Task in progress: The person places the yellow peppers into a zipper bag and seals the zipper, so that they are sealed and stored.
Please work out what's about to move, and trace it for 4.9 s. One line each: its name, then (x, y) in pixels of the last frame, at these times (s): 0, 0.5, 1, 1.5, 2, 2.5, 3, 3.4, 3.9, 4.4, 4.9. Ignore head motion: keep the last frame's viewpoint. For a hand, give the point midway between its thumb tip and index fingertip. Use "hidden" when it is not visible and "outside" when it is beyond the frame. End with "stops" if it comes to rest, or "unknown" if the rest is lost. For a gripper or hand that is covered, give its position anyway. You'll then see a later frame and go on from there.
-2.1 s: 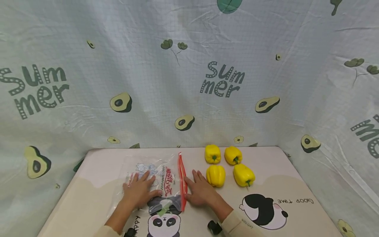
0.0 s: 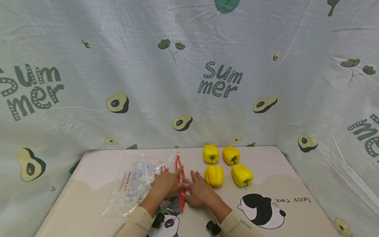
left hand: (182, 177) (176, 178) (174, 178) (166, 181) (166, 179) (163, 181) (167, 180) stops

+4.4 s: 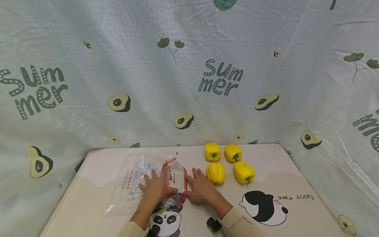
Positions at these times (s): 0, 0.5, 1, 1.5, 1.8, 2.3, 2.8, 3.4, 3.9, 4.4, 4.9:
right hand: (182, 184) (181, 180) (183, 174) (188, 169) (192, 167) (199, 164) (204, 164) (212, 162) (213, 166) (212, 172) (212, 172)

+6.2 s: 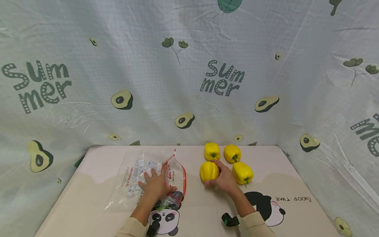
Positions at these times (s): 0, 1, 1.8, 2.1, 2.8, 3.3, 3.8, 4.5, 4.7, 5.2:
yellow bell pepper: (209, 172) (204, 173) (199, 174) (198, 174) (193, 174) (190, 175) (187, 176) (183, 176) (182, 177) (179, 178)
right hand: (205, 171) (200, 171) (196, 173) (194, 173) (190, 173) (187, 174) (183, 175) (179, 176) (178, 176) (176, 177)

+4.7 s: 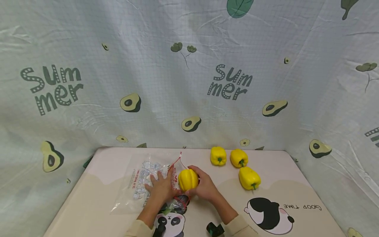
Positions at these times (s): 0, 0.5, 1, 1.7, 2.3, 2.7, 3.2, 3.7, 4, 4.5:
yellow bell pepper: (188, 180) (186, 181) (183, 179) (182, 178) (182, 174) (181, 173) (179, 173) stops
right hand: (184, 179) (182, 180) (180, 179) (178, 177) (180, 173) stops

